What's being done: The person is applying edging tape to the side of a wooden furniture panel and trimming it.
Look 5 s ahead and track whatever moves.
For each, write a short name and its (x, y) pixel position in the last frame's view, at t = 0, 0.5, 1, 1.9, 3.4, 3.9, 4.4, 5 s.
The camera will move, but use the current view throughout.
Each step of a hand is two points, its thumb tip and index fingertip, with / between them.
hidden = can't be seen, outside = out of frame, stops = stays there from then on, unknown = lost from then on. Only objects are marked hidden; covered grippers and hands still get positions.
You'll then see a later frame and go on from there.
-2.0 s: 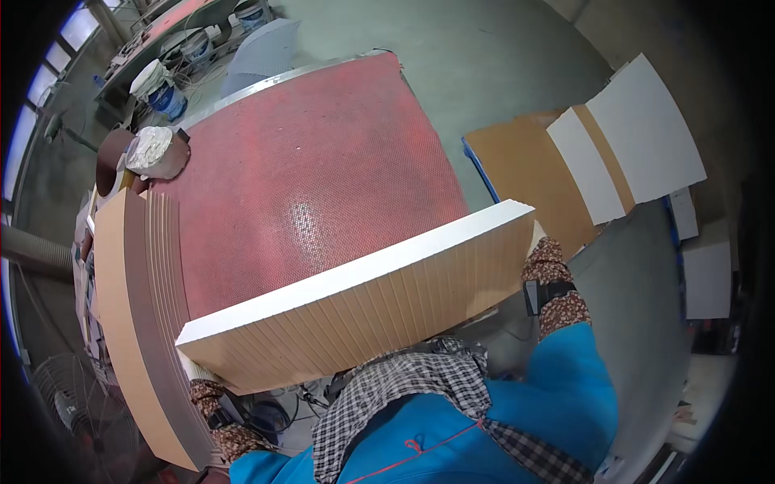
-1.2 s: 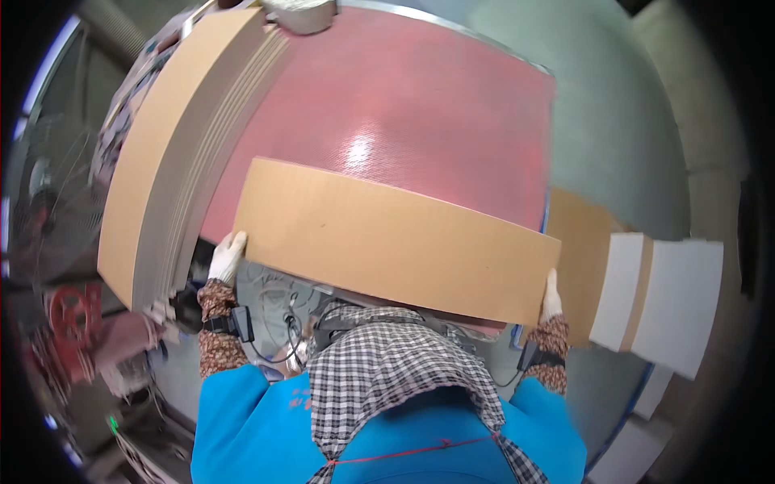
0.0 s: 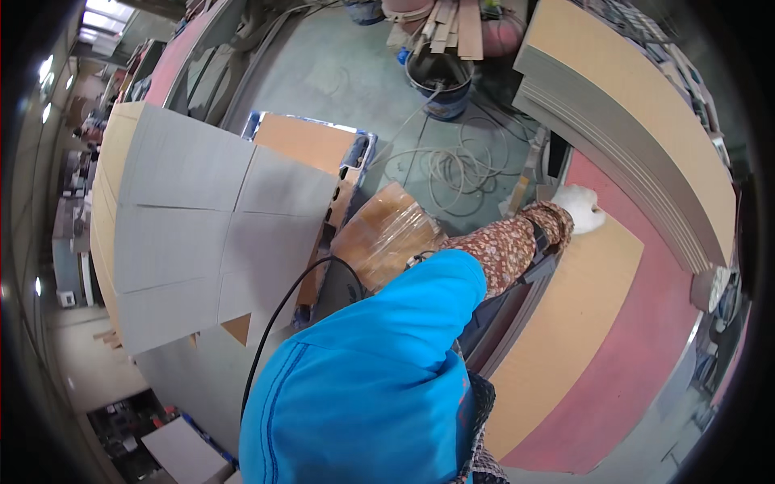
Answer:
stack of grooved wooden panels: (563, 333) (564, 329) (562, 341) (557, 326) (563, 345) (553, 337) (548, 337) (561, 329)
left hand: (598, 213)/(585, 212) (598, 230)/(585, 228) (597, 233)/(589, 198) (575, 247)/(555, 217) (570, 266)/(562, 244) (571, 276)/(558, 245) (579, 266)/(556, 222) (617, 243)/(597, 233)
right hand: (506, 403)/(515, 405) (526, 365)/(534, 368) (539, 357)/(548, 359) (597, 330)/(594, 336) (603, 330)/(595, 330) (576, 365)/(568, 366) (537, 419)/(528, 415) (534, 423)/(526, 427)

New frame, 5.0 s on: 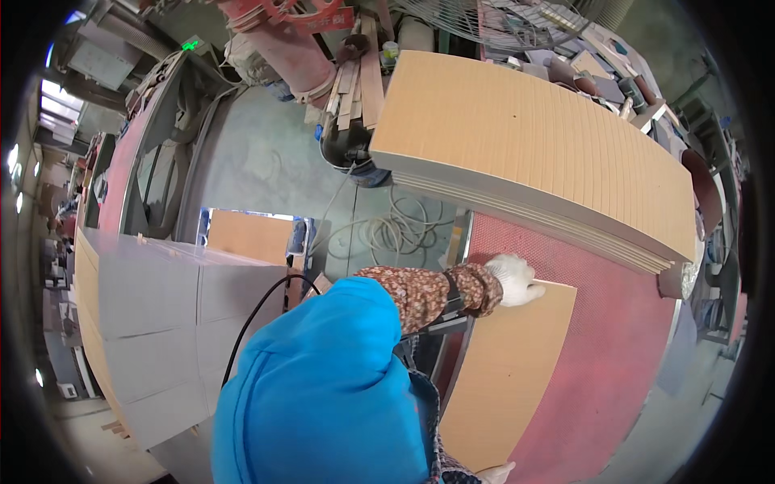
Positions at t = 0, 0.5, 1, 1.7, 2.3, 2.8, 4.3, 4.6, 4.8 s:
stack of grooved wooden panels: (503, 381) (504, 381) (505, 367) (482, 366) (470, 369) (464, 364) (473, 382) stops
left hand: (538, 291)/(517, 283) (539, 291)/(515, 284) (533, 288)/(514, 283) (506, 304)/(505, 294) (495, 296)/(502, 285) (480, 308)/(495, 281) (453, 320)/(470, 307) (448, 317)/(463, 303) (441, 319)/(458, 302)
right hand: (508, 463)/(504, 465) (500, 464)/(499, 466) (506, 437)/(508, 437) (492, 354)/(501, 356) (485, 322)/(495, 324) (479, 308)/(490, 309) (478, 436)/(484, 440) (474, 451)/(479, 456) (468, 451)/(474, 457)

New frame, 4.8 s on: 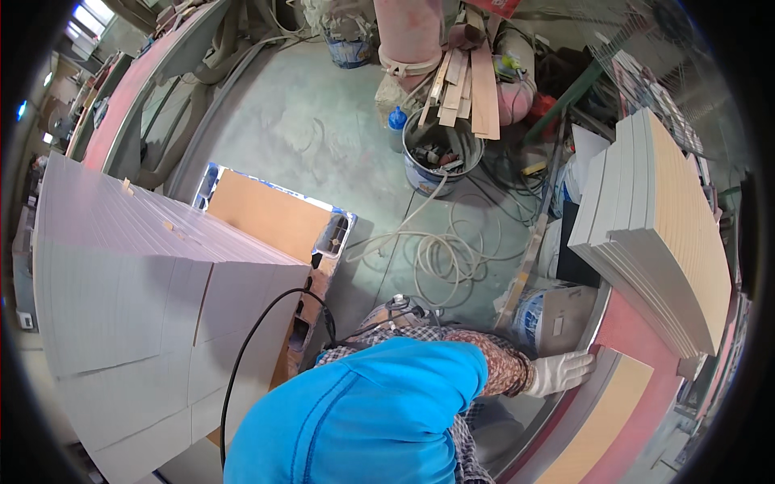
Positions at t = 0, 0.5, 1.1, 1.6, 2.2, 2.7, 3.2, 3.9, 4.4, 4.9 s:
small white sanding block: hidden hidden hidden hidden hidden hidden hidden hidden (563, 456) (578, 449)
left hand: (561, 388)/(586, 374) (566, 381)/(588, 367) (569, 390)/(589, 377) (569, 363)/(584, 355) (527, 311)/(531, 304) (546, 324)/(551, 316) (553, 310)/(559, 299) (617, 372)/(617, 358) (559, 459)/(564, 458) (577, 448)/(580, 451)
right hand: outside outside outside (542, 483)/outside (551, 479)/(558, 479) (549, 477)/(555, 481) outside (541, 470)/(541, 476) (536, 476)/(538, 482) (551, 470)/(554, 474)

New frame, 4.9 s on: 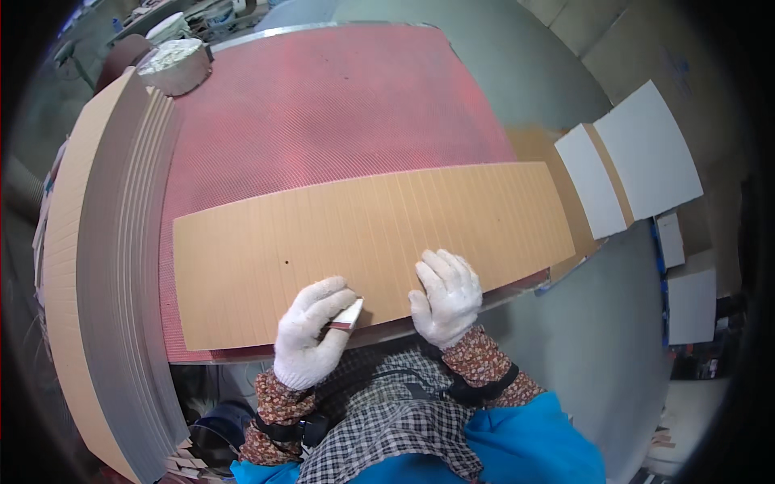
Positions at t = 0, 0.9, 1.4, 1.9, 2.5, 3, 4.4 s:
stack of grooved wooden panels: (378, 248) (378, 248) (378, 248) (378, 248) (378, 248) (378, 248) (286, 244)
small white sanding block: (348, 315) (309, 337) (433, 320) (494, 295) (536, 200) (505, 178) hidden
left hand: (347, 317)/(352, 298) (305, 352)/(310, 314) (298, 297)/(291, 276) (305, 294)/(301, 285) (315, 294)/(311, 286) (253, 220)/(267, 214) (237, 203)/(240, 204)
right hand: (414, 290)/(422, 264) (313, 345)/(309, 330) (440, 312)/(427, 310) (486, 296)/(485, 289) (525, 215)/(533, 196) (496, 198)/(503, 173) (424, 198)/(436, 183)

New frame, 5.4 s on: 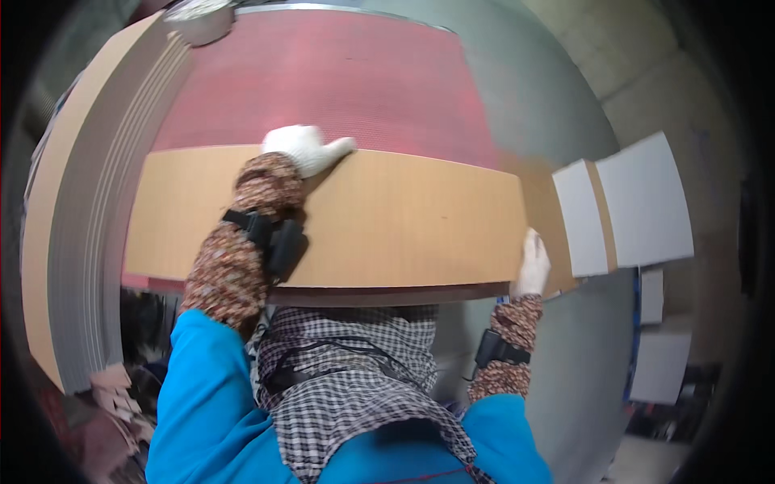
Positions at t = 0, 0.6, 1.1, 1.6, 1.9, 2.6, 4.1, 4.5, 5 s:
stack of grooved wooden panels: (333, 220) (364, 223) stops
small white sanding block: hidden (536, 260) (544, 275) (544, 265) (551, 278) (543, 277) (526, 159) (533, 180) (536, 298)
left hand: (352, 145)/(311, 160) (424, 143)/(401, 141) (434, 158)/(418, 144) (442, 160)/(425, 141) (440, 161)/(424, 142) (427, 157)/(402, 147) (431, 151)/(408, 141) (434, 162)/(408, 153) (437, 164)/(404, 160)
right hand: (533, 234)/(525, 230) (534, 259)/(550, 246) (540, 272)/(541, 281) (545, 261)/(544, 267) (550, 274)/(549, 279) (543, 275)/(544, 277) (527, 159)/(530, 169) (533, 180)/(537, 189) (534, 299)/(535, 303)

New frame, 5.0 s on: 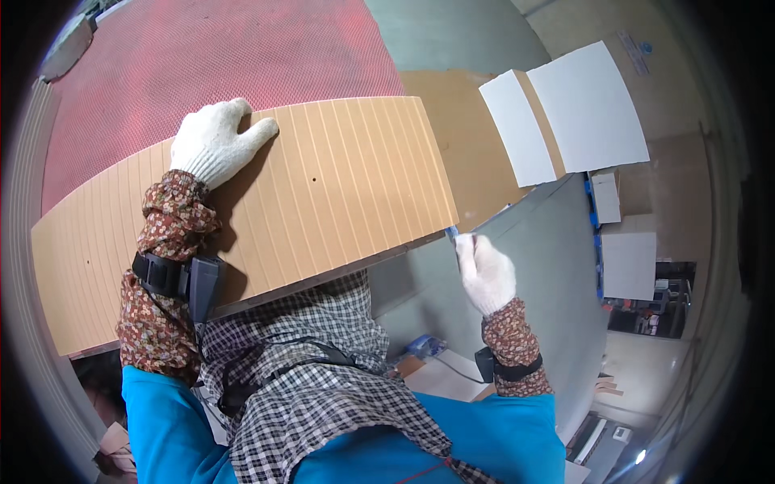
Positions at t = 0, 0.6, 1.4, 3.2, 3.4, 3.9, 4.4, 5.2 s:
small white sanding block: (463, 243) (447, 217) (416, 118) (389, 73) (398, 99) (433, 257) (425, 232) (373, 95)
left hand: (273, 119)/(239, 128) (264, 119)/(238, 120) (269, 118)/(238, 124) (268, 114)/(236, 120) (271, 120)/(240, 121) (265, 128)/(235, 132) (265, 122)/(235, 127) (254, 126)/(228, 128)
right hand: (460, 245)/(463, 249) (444, 219)/(446, 218) (416, 117)/(426, 128) (389, 74)/(399, 84) (399, 102)/(409, 111) (427, 257)/(436, 264) (422, 232)/(424, 231) (370, 97)/(384, 108)

